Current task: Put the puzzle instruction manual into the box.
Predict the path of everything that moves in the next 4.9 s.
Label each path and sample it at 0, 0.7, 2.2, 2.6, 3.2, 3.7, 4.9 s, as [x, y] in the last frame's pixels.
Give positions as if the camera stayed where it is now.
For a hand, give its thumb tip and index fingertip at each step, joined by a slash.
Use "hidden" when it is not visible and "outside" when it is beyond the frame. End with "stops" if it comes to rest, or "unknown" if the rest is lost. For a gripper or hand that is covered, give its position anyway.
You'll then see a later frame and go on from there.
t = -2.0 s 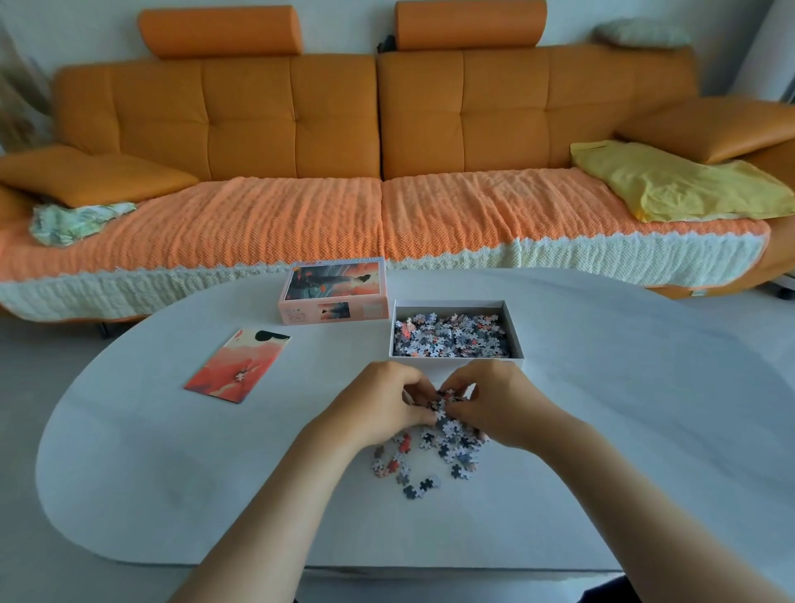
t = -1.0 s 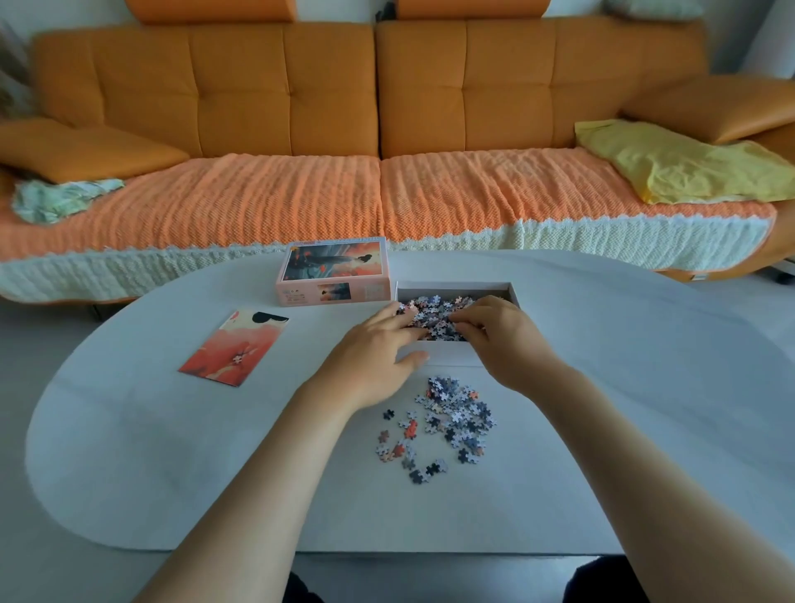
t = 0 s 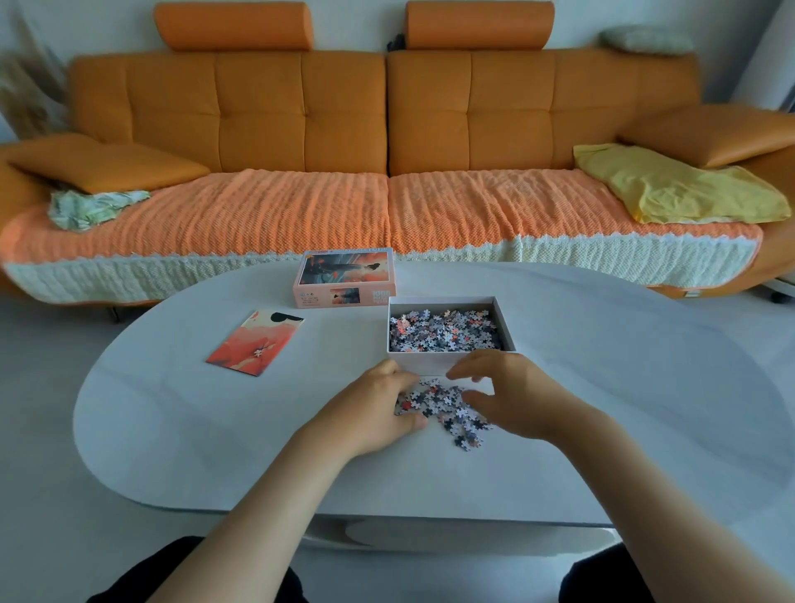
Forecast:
pile of loose puzzle pieces: [442, 409] [440, 398] [452, 418] [433, 415] [433, 415] [433, 409] [435, 320]
left hand: [431, 415]/[421, 374] [434, 403]/[439, 389] [451, 423]/[448, 388] [407, 430]/[413, 386] [406, 416]/[412, 380] [422, 416]/[429, 374] [430, 331]/[435, 320]
right hand: [460, 394]/[445, 371] [445, 401]/[439, 393] [467, 437]/[458, 403] [454, 426]/[448, 392] [466, 422]/[455, 397] [452, 419]/[447, 386] [441, 330]/[438, 319]

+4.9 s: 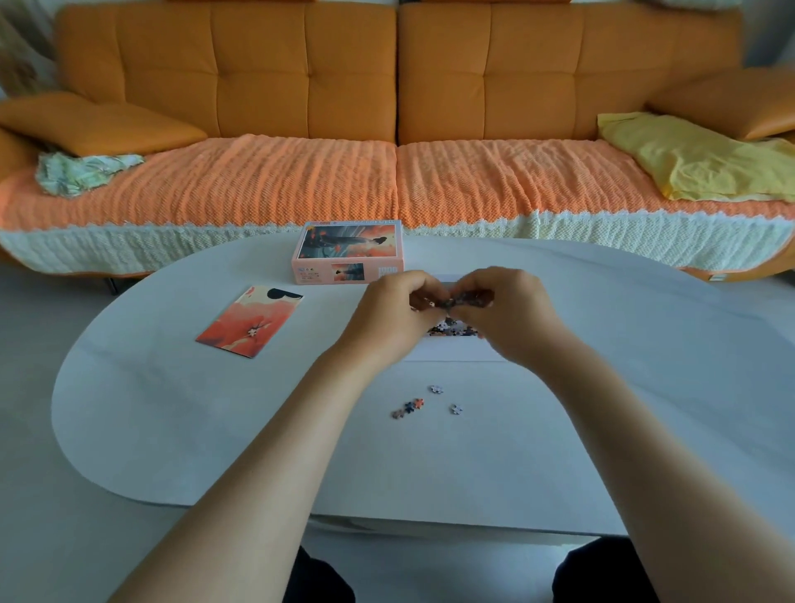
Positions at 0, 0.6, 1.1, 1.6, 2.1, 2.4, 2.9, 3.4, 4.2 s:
few small puzzle pieces: [409, 408] [409, 408] [412, 407] [414, 406] [410, 412] [414, 413] [432, 405] [443, 313] hidden
left hand: [443, 313]/[449, 302] [429, 358]/[435, 352] [409, 417]/[407, 406] [409, 413]/[406, 407] [402, 414]/[403, 407] [414, 414]/[422, 402] [429, 401]/[428, 403] [448, 311]/[445, 304] [302, 318]/[300, 289]
right hand: [455, 313]/[452, 300] [462, 344]/[453, 340] [456, 408]/[456, 402] [446, 394]/[442, 394] [424, 405]/[417, 405] [439, 399]/[431, 402] [469, 302]/[459, 298] [461, 330]/[456, 301] [336, 321]/[324, 302]

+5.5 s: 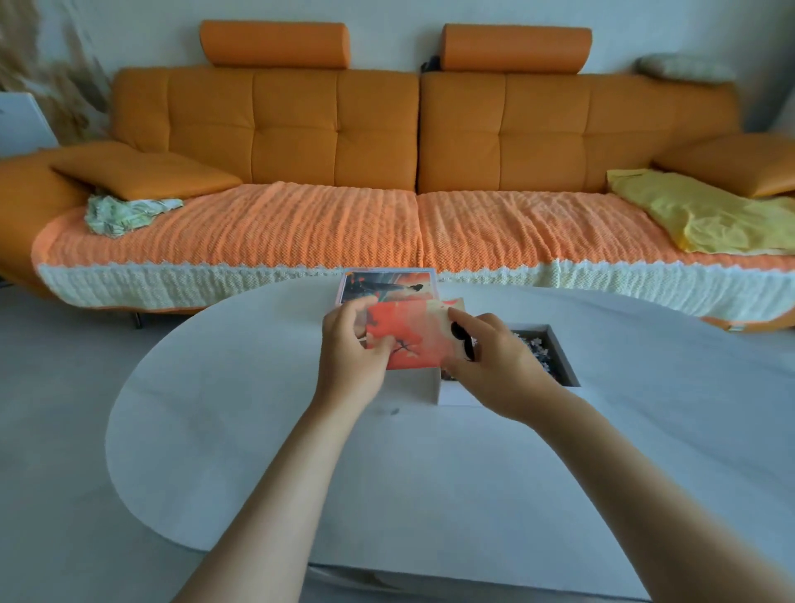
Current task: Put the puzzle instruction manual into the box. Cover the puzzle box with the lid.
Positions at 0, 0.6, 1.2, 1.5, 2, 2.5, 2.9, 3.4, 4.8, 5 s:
red illustrated instruction manual: [415, 333] [499, 349] [493, 356] [493, 356] [493, 356] [493, 356] [493, 356] [493, 356] hidden hidden
pink puzzle box lid: [386, 287] [386, 287] [386, 287] [386, 287] [386, 287] [392, 297] [390, 295] [463, 285] [503, 342] [503, 344]
single puzzle piece: [395, 410] [395, 410] [395, 410] [410, 395] [462, 343] hidden hidden hidden hidden hidden
left hand: [387, 338]/[380, 298] [478, 359]/[484, 351] [389, 343]/[402, 335] [393, 383]/[402, 382] [421, 347]/[429, 331] [377, 298]/[373, 279] [374, 299]/[346, 276] [422, 306]/[413, 268] [470, 384]/[462, 335] [469, 389]/[462, 343]
right hand: [442, 353]/[444, 322] [524, 362]/[518, 336] [459, 360]/[446, 355] [415, 382]/[418, 384] [459, 337]/[460, 344] [444, 314]/[444, 292] [414, 306]/[423, 298] [512, 298]/[513, 271] [556, 389]/[564, 346] [555, 392]/[563, 347]

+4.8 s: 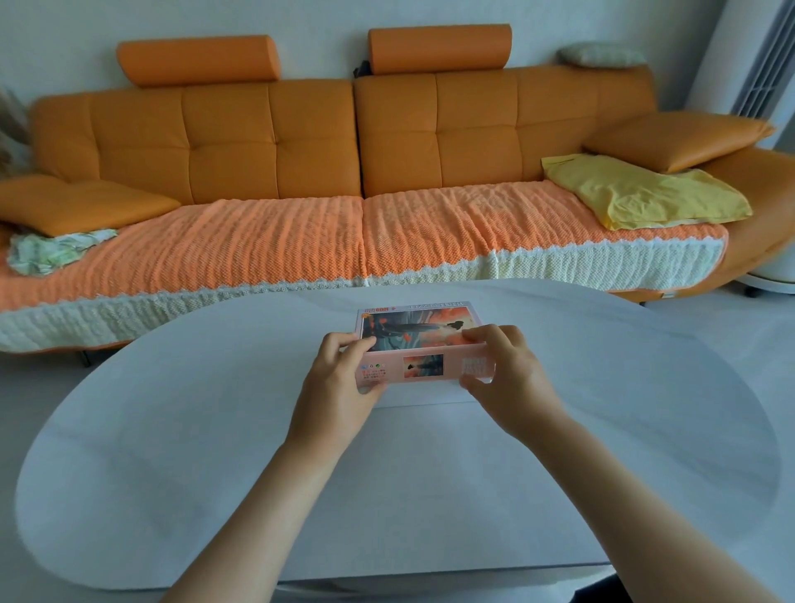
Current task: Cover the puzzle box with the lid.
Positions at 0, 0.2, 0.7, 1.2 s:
pink puzzle box lid: [420, 341] [421, 342] [422, 348] [423, 360]
left hand: [384, 386]/[371, 340] [383, 391]/[373, 347] [395, 333]/[387, 308] [399, 350]/[386, 318]
right hand: [464, 380]/[466, 339] [464, 383]/[466, 340] [454, 329]/[455, 304] [450, 349]/[452, 320]

